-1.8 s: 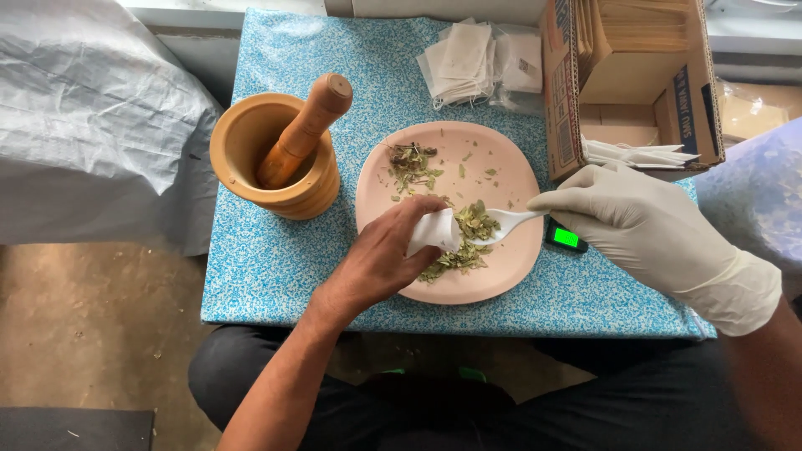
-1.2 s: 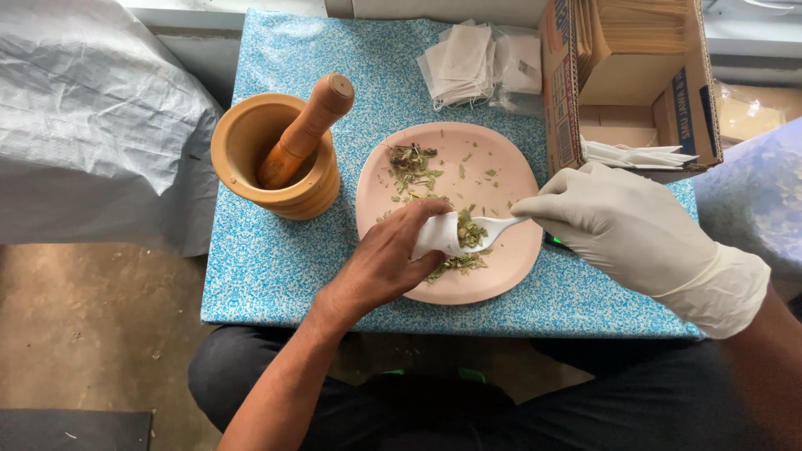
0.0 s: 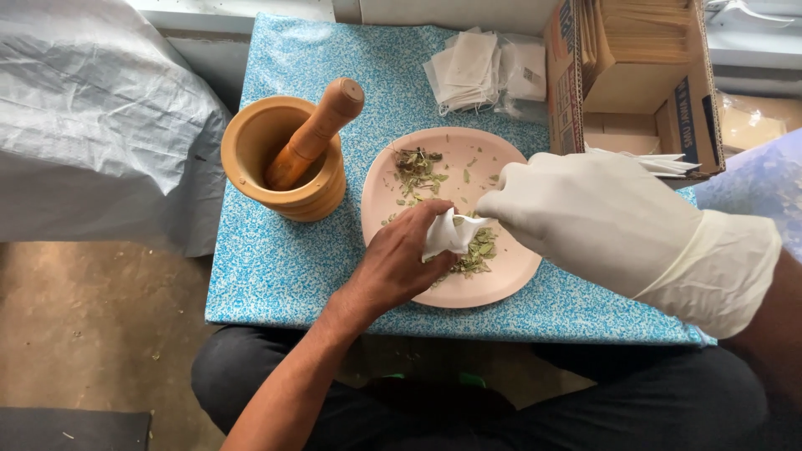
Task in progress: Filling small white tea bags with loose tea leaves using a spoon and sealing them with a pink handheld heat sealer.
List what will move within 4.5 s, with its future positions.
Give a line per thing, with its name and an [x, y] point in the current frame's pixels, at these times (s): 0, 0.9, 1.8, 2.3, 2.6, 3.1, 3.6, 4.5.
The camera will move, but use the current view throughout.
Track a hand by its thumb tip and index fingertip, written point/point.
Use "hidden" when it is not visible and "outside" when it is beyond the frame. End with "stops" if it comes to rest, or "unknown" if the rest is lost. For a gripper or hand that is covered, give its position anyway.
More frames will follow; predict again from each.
small white tea bag: [445, 234] [432, 231] [443, 223] [419, 207] stops
white plastic spoon: [477, 223] [480, 196] [501, 201] [535, 222] [511, 265] [544, 231] [493, 280] [552, 208]
left hand: [453, 256]/[449, 209] [443, 247]/[443, 211] [459, 246]/[444, 207] [438, 225]/[426, 191] [434, 223]/[425, 188] [437, 224]/[427, 190] [435, 226]/[427, 190] [430, 226]/[427, 187]
right hand: [530, 206]/[521, 222] [461, 219]/[445, 205] [510, 204]/[496, 196] [565, 202]/[549, 205] [531, 248]/[519, 254] [566, 228]/[552, 223] [518, 285]/[507, 272] [573, 214]/[561, 204]

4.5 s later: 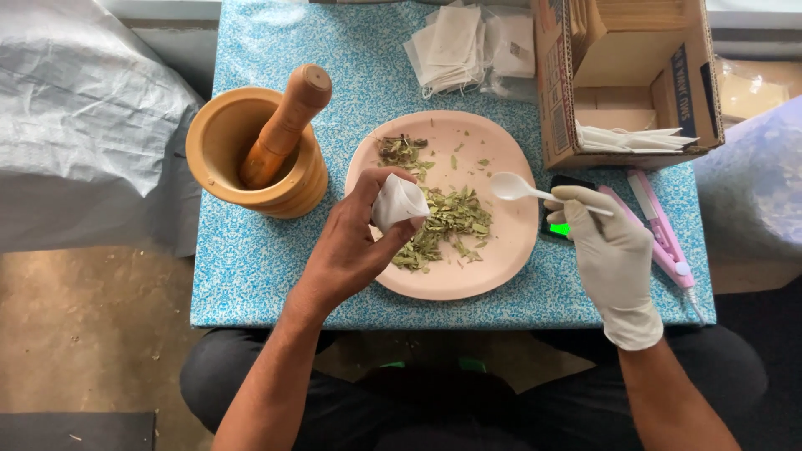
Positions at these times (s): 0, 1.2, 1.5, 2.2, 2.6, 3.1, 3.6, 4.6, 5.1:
small white tea bag: [399, 203] [404, 206] [402, 205] [402, 205] [403, 207] [409, 212] [416, 217] [431, 225] [426, 220]
white plastic spoon: [543, 195] [502, 215] [516, 194] [483, 206] [488, 207] [504, 201] [529, 187] [486, 205] [453, 232]
left hand: [414, 222]/[409, 181] [420, 229]/[416, 180] [418, 226]/[414, 181] [415, 229]/[412, 181] [417, 231]/[414, 184] [419, 234]/[421, 186] [425, 238]/[426, 190] [451, 247]/[439, 188] [442, 237]/[434, 180]
right hand: [565, 202]/[553, 191] [533, 204]/[514, 205] [545, 193]/[529, 187] [500, 196]/[484, 197] [508, 193]/[488, 195] [532, 186]/[514, 187] [571, 169]/[543, 173] [505, 208]/[482, 197] [462, 232]/[450, 223]

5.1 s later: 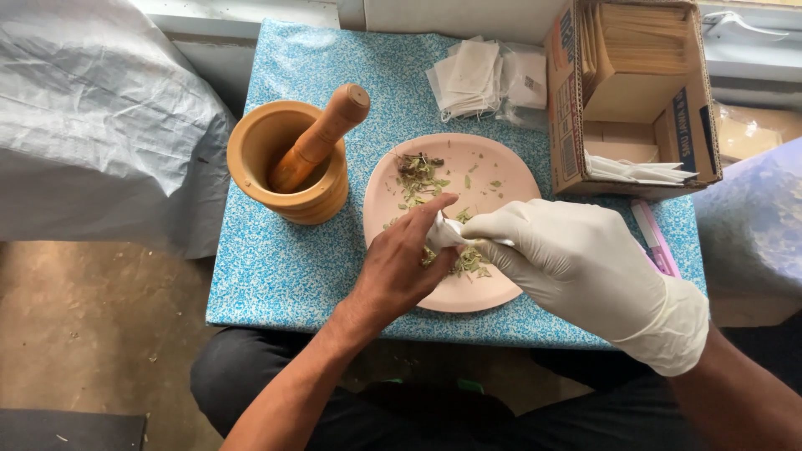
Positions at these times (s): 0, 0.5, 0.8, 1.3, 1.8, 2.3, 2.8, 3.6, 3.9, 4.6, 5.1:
small white tea bag: [444, 233] [444, 229] [425, 211] [425, 212] [424, 218] [420, 217] [424, 219] [429, 221] [436, 230] [448, 236] [455, 238]
white plastic spoon: [475, 242] [540, 213] [573, 229] [521, 238] [510, 227] [528, 213] [497, 231] [515, 222] [547, 210] [522, 214] [518, 221]
left hand: [458, 251]/[453, 197] [457, 246]/[457, 200] [443, 227]/[442, 181] [443, 229]/[441, 179] [442, 235]/[440, 182] [438, 234]/[436, 182] [440, 239]/[436, 180] [441, 240]/[443, 178] [443, 250]/[445, 190] [459, 256]/[454, 193] [460, 273]/[470, 216]
right hand: [483, 242]/[473, 233] [565, 219]/[549, 207] [596, 227]/[581, 221] [548, 238]/[528, 236] [544, 221]/[522, 221] [563, 207]/[542, 207] [524, 221]/[506, 219] [551, 213]/[531, 210] [593, 199]/[566, 199] [560, 216]/[534, 206] [549, 230]/[526, 215]

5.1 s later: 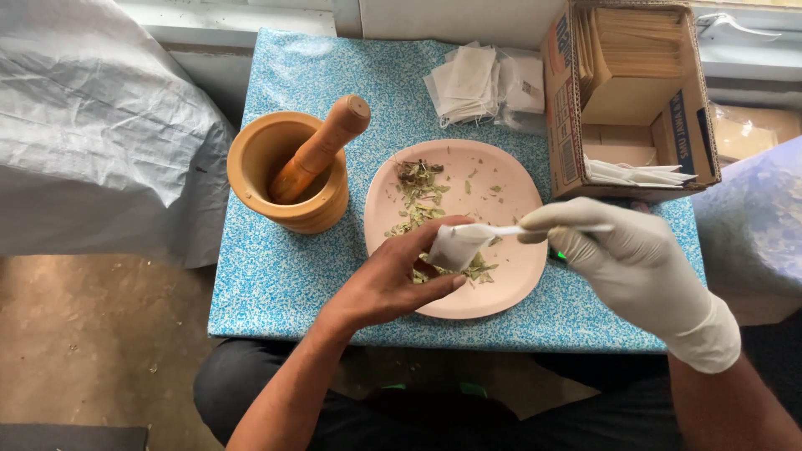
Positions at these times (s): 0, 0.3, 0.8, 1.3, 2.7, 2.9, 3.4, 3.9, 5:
small white tea bag: [456, 246] [461, 247] [458, 237] [456, 240] [462, 237] [463, 240] [471, 247] [444, 212] [459, 228]
white plastic spoon: [520, 229] [543, 225] [576, 204] [543, 220] [557, 221] [541, 231] [562, 228] [530, 237] hidden
left hand: [462, 281]/[471, 223] [454, 274]/[469, 224] [452, 264]/[455, 257] [453, 260]/[460, 249] [455, 258]/[464, 238] [455, 258]/[465, 239] [450, 249]/[463, 261] [426, 223]/[449, 210] [436, 228]/[458, 214]
right hand: [551, 238]/[528, 223] [574, 222]/[549, 216] [619, 207]/[595, 196] [583, 238]/[562, 220] [595, 232]/[574, 215] [573, 241]/[547, 227] [600, 226]/[575, 217] [564, 247]/[560, 230] [480, 235]/[481, 230]

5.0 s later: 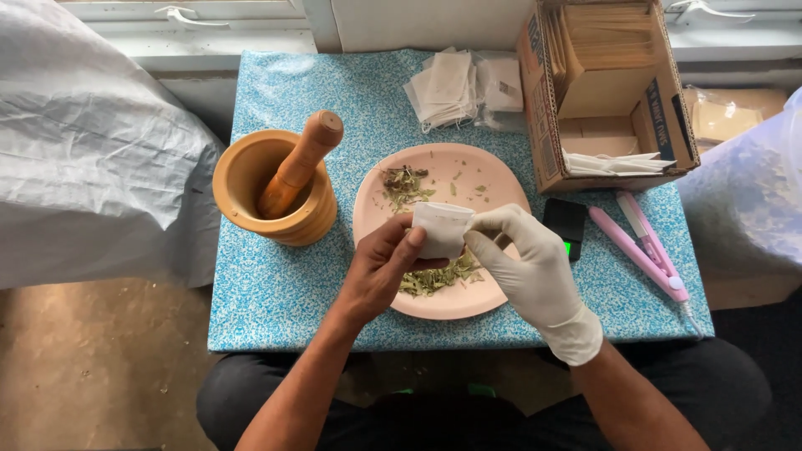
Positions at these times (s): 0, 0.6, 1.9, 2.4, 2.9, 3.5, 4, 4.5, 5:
small white tea bag: [441, 231] [439, 230] [456, 254] [457, 245] [406, 214] [404, 215] [421, 226] [469, 302] [477, 347]
left hand: [418, 232]/[441, 217] [418, 230]/[442, 220] [447, 256]/[457, 257] [445, 254]/[455, 243] [398, 217]/[413, 215] [398, 216]/[411, 213] [413, 233]/[427, 225] [458, 292]/[462, 303] [475, 333]/[451, 347]
right hand: [462, 236]/[462, 231] [483, 222]/[483, 203] [484, 279]/[492, 220] [463, 255]/[465, 252] [631, 257]/[606, 245] [600, 264]/[578, 250] [662, 237]/[659, 224] [585, 297]/[572, 275] [526, 361]/[509, 325]

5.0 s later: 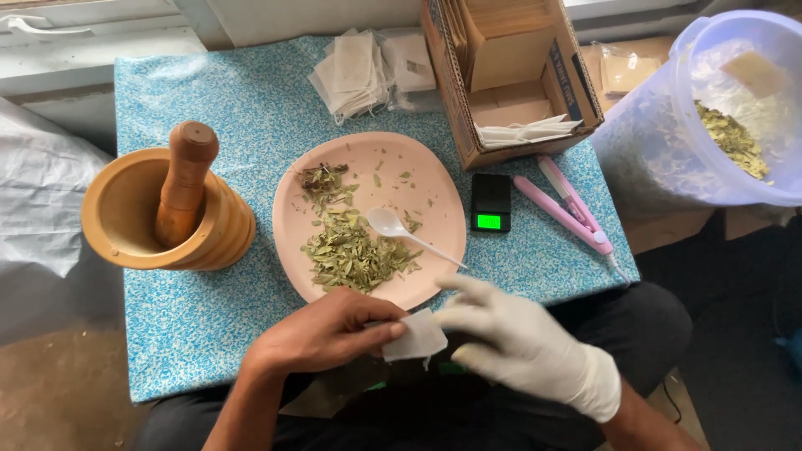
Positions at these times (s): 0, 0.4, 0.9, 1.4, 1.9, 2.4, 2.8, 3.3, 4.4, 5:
small white tea bag: [415, 337] [402, 349] [490, 236] [505, 190] [504, 196] [499, 202] stops
left hand: [402, 328]/[382, 346] [399, 335]/[390, 351] [360, 290]/[371, 236] [326, 280]/[332, 216] [333, 283]/[344, 226] [334, 285]/[343, 228] [341, 287]/[352, 231] [341, 291]/[355, 238] [337, 293]/[353, 241] [311, 239]/[332, 231]
right hand: [458, 345]/[436, 312] [407, 337]/[401, 333] [505, 231]/[486, 221] [520, 180]/[507, 177] [525, 184]/[510, 181] [554, 216]/[581, 167] [563, 221]/[581, 192] [547, 229]/[571, 185] [567, 215]/[567, 195] [435, 343]/[463, 330]

